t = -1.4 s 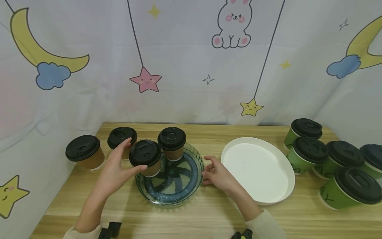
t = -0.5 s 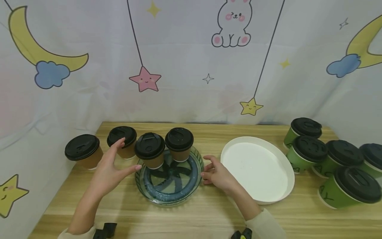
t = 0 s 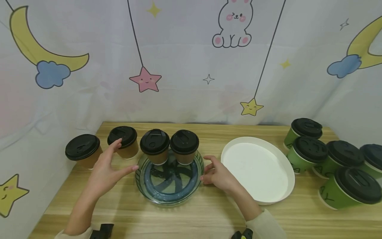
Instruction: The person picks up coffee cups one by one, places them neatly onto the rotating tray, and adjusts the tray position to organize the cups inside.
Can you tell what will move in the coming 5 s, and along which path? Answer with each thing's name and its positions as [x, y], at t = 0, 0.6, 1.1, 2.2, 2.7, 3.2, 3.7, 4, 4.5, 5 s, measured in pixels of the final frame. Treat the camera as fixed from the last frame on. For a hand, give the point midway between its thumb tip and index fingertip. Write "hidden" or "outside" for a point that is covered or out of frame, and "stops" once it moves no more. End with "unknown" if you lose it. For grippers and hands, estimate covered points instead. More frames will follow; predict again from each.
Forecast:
left hand: [127, 151] [115, 150] [107, 148] [89, 143] [86, 142] [82, 143] stops

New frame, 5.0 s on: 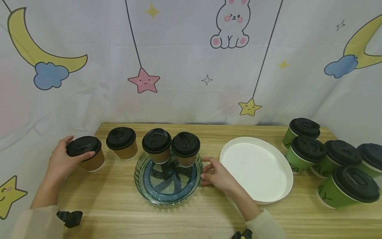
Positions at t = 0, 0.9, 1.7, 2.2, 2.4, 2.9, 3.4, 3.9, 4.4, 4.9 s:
brown coffee cup with black lid: [87, 153] hidden [98, 161] [105, 160] [109, 159] [119, 159] [127, 160] [136, 161] [140, 163] [143, 165]

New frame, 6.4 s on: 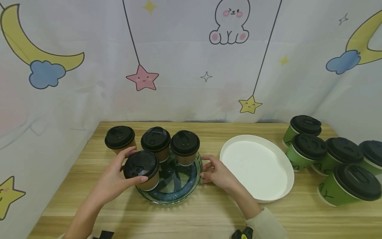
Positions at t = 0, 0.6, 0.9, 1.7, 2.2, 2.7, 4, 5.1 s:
brown coffee cup with black lid: [185, 147] [185, 147] [185, 147] [185, 147] [185, 147] [185, 147] [189, 151] [190, 155]
brown coffee cup with black lid: [156, 144] [156, 144] [156, 144] [156, 144] [156, 144] [156, 144] [163, 142] [168, 141]
brown coffee cup with black lid: [143, 170] [143, 170] [142, 170] [142, 168] [142, 168] [142, 167] [142, 163] [144, 158]
left hand: [140, 160] [139, 160] [139, 160] [137, 158] [138, 158] [134, 158] [122, 154] unknown

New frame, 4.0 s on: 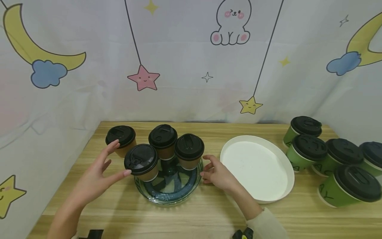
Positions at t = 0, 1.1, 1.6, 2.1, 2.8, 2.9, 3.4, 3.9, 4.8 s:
brown coffee cup with black lid: [189, 151] [191, 155] [192, 157] stops
brown coffee cup with black lid: [164, 141] [168, 141] [170, 141] stops
brown coffee cup with black lid: [143, 163] [144, 158] [145, 156] stops

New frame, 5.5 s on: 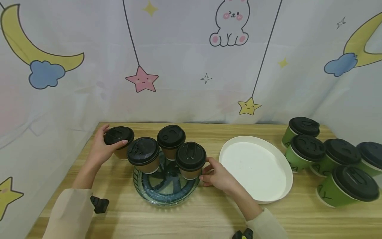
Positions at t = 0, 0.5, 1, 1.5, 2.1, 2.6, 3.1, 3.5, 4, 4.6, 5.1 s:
brown coffee cup with black lid: [120, 143] [119, 143] [114, 146] [109, 151] [108, 158] [108, 163] [108, 166] [110, 168] [113, 172] [111, 175] [115, 177]

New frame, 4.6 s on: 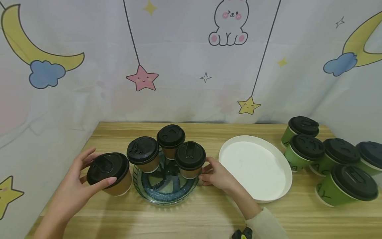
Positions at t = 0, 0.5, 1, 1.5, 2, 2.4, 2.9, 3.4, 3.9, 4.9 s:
brown coffee cup with black lid: [111, 174] [115, 176] [122, 178] [135, 178] [145, 179] [149, 179] [155, 179] stops
left hand: [103, 158] [107, 161] [116, 163] [130, 165] [141, 166] [146, 165] [152, 166] stops

